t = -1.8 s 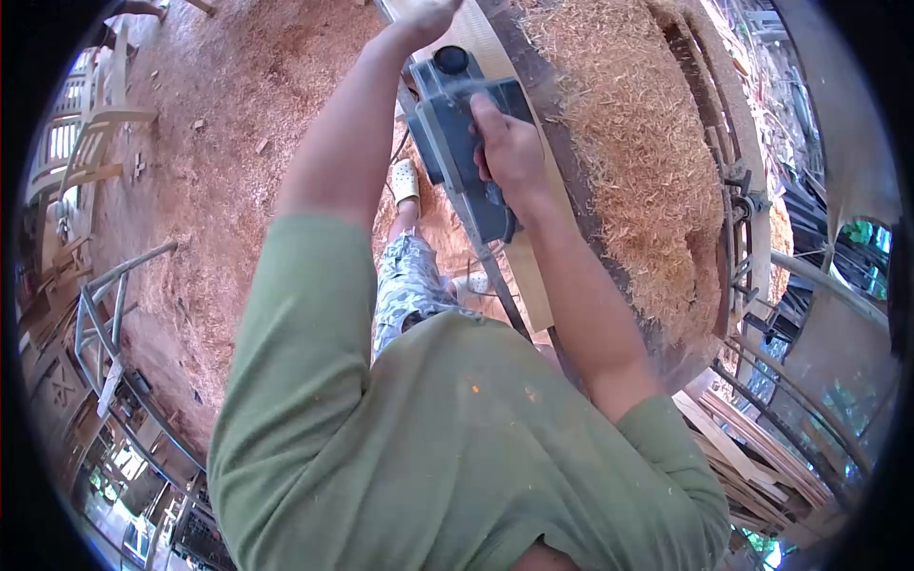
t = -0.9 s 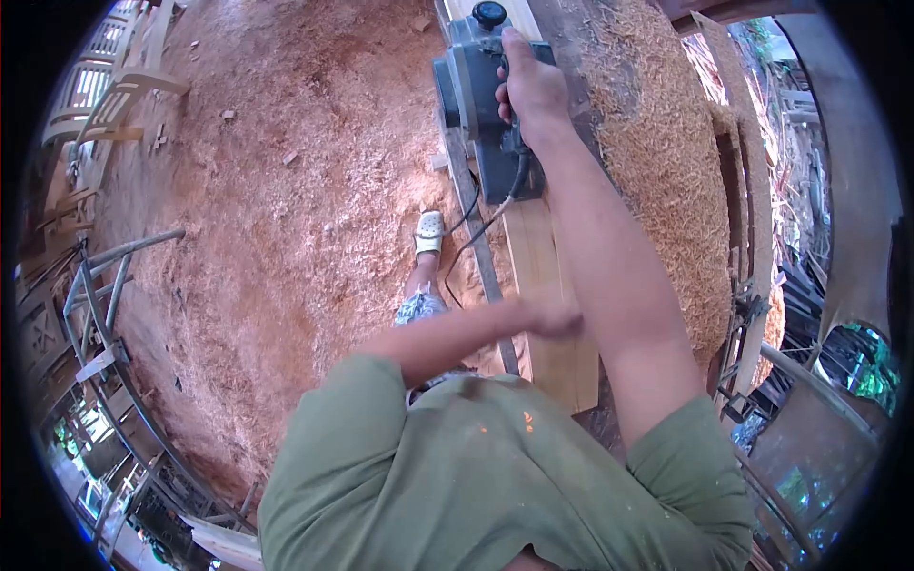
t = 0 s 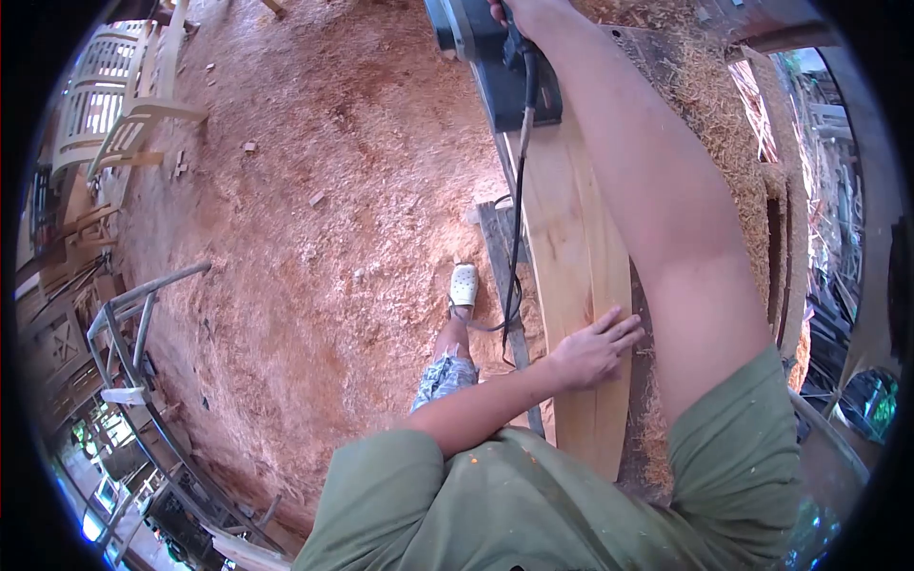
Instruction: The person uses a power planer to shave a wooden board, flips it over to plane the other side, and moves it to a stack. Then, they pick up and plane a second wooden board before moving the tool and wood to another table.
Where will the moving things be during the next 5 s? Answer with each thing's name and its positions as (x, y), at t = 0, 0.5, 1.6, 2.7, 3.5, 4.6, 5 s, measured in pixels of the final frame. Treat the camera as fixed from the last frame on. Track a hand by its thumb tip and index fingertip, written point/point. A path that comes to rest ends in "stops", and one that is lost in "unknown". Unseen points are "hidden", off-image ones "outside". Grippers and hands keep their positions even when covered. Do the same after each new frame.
grey-blue electric power planer: (493, 43) outside (590, 479) (579, 528) (582, 508) (579, 431) (575, 388)
left hand: (616, 376)/(629, 344) (617, 365)/(627, 345) (379, 382)/(395, 396) (608, 512)/(594, 504) (612, 290)/(586, 254) (563, 470)/(555, 472) (567, 485)/(591, 463)
right hand: outside outside (597, 495)/(594, 496) (583, 542)/(576, 544) (583, 532)/(579, 530) (602, 429)/(582, 436) (605, 364)/(583, 383)

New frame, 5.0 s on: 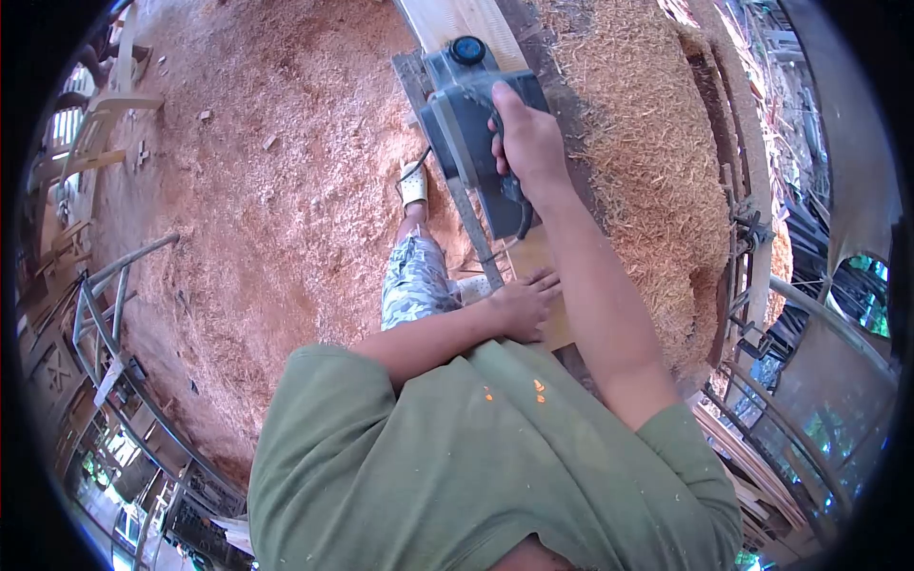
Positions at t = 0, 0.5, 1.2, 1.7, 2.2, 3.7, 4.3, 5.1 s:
grey-blue electric power planer: (483, 131) (448, 57) outside outside outside (595, 368) (585, 319) (550, 198)
left hand: (542, 333)/(563, 303) (566, 222)/(583, 202) (556, 235)/(559, 224) (558, 228)/(559, 222) (560, 228)/(562, 218) (445, 103)/(458, 110) (438, 110)/(452, 120) (438, 131)/(472, 144)
right hand: (498, 89)/(493, 132) (455, 2)/(456, 47) outside outside outside (613, 399)/(601, 404) (601, 354)/(594, 363) (578, 180)/(563, 213)

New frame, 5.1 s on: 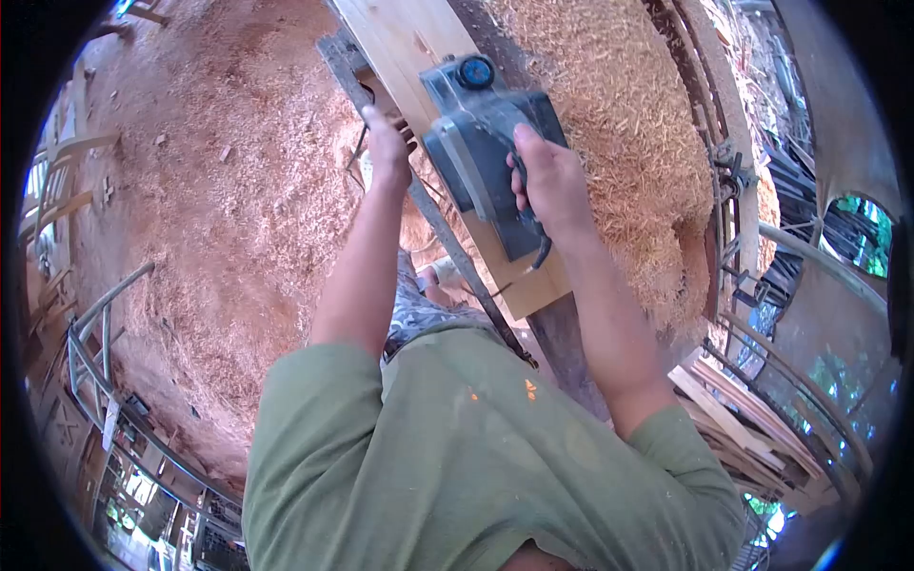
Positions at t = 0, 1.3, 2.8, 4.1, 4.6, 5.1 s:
grey-blue electric power planer: (493, 154) outside outside (598, 335) (590, 311) (565, 230)
left hand: (370, 107)/(411, 115) (422, 165)/(446, 167) (459, 163)/(447, 148) (620, 295)/(601, 296) (366, 60)/(374, 80) (372, 64)/(389, 76)
right hand: (521, 129)/(512, 169) outside unknown

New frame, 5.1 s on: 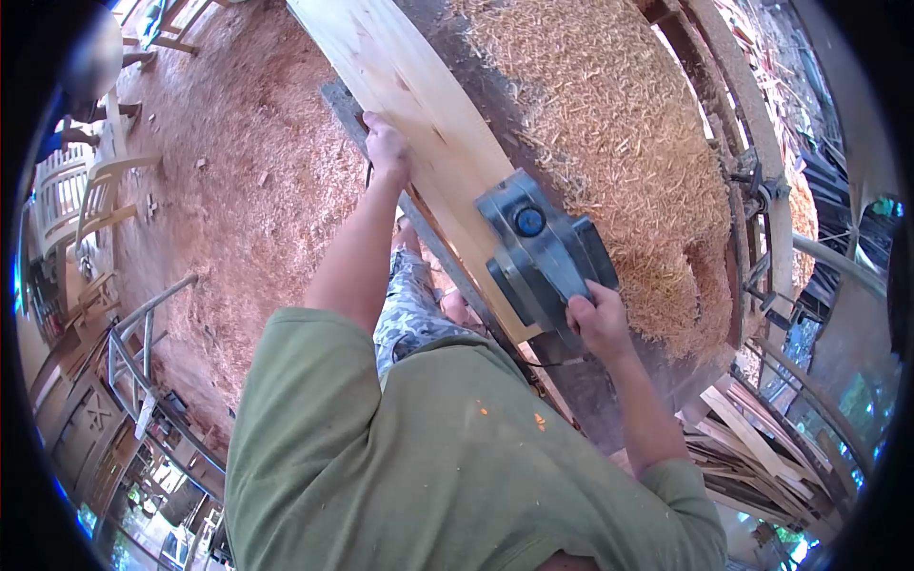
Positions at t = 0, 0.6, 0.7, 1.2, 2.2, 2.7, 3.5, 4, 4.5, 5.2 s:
grey-blue electric power planer: (547, 264) (460, 138) (444, 121) (365, 14) outside outside (543, 284) (575, 367) (502, 287) (314, 43)
left hand: (365, 110)/(389, 117) (366, 118)/(394, 121) (367, 117)/(396, 119) (374, 119)/(397, 120) (394, 140)/(416, 152) (387, 130)/(412, 139) (295, 145)/(316, 140) (406, 95)/(393, 92) (385, 84)/(368, 69) (508, 226)/(502, 213)
right hand: (569, 296)/(571, 311) (473, 124)/(483, 161) (453, 97)/(467, 138) outside/(374, 2) outside outside (564, 311)/(557, 320) (591, 409)/(587, 409) (522, 317)/(528, 332) (303, 7)/(329, 37)

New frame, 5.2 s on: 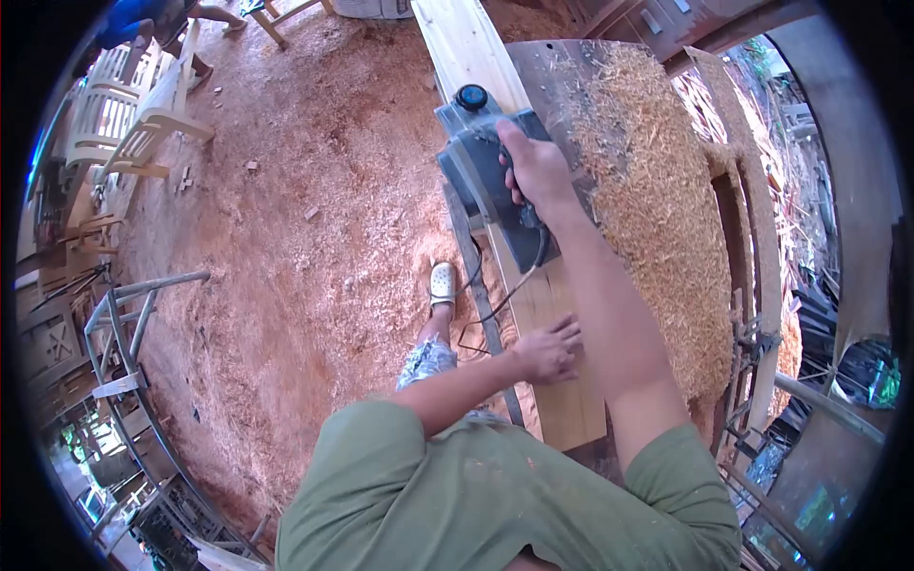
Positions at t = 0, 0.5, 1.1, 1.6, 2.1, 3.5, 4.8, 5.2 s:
grey-blue electric power planer: (496, 168) (455, 26) (473, 31) (578, 281) (594, 456) (551, 164) (629, 485) (629, 484)
long pale wooden board: (521, 250) (521, 250) (521, 250) (521, 250) (521, 250) (521, 250) (533, 303) (546, 309)
left hand: (577, 373)/(570, 358) (574, 372)/(574, 360) (568, 373)/(570, 367) (449, 204)/(453, 217) (484, 183)/(464, 187) (379, 343)/(377, 351) (539, 419)/(537, 413) (566, 428)/(547, 423)
right hand: (503, 126)/(508, 168) outside outside (592, 274)/(575, 293) (608, 490)/(596, 490) (555, 122)/(544, 152) (654, 490)/(635, 486) (655, 488)/(637, 484)

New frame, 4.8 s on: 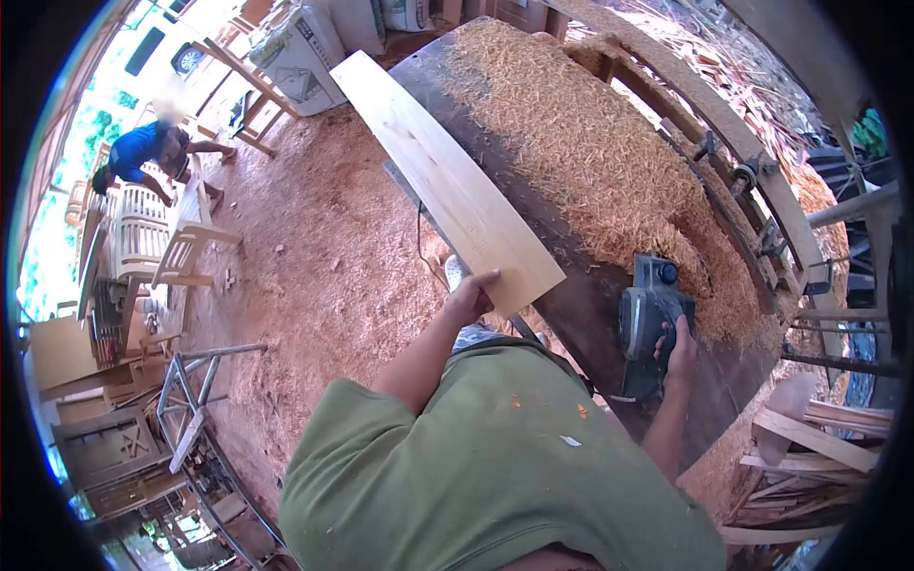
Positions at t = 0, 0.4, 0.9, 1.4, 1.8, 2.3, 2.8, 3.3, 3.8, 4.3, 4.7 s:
grey-blue electric power planer: (653, 325) (652, 325) (652, 324) (645, 347) (605, 365) (597, 347) (549, 268) (482, 188) (431, 126) (390, 79) (369, 55)
long pale wooden board: (446, 186) (442, 173) (454, 167) (504, 207) (500, 206) (502, 210) (496, 199) (456, 160) (479, 184) (446, 149) (435, 125)
left hand: (499, 274)/(503, 277) (509, 255)/(504, 270) (500, 214)/(496, 227) (547, 232)/(538, 242) (456, 118)/(447, 136) (454, 122)/(449, 141) (450, 125)/(449, 140) (425, 159)/(422, 148) (536, 272)/(530, 270) (489, 142)/(498, 127) (481, 132)/(483, 130)
right hand: (684, 315)/(664, 326) (684, 313)/(665, 324) (685, 316)/(663, 324) (690, 364)/(665, 376) (641, 405)/(628, 411) (629, 386)/(625, 401) (574, 273)/(568, 299) (482, 145)/(492, 183) (415, 80)/(431, 110) (375, 41)/(388, 66) (354, 22)/(367, 41)

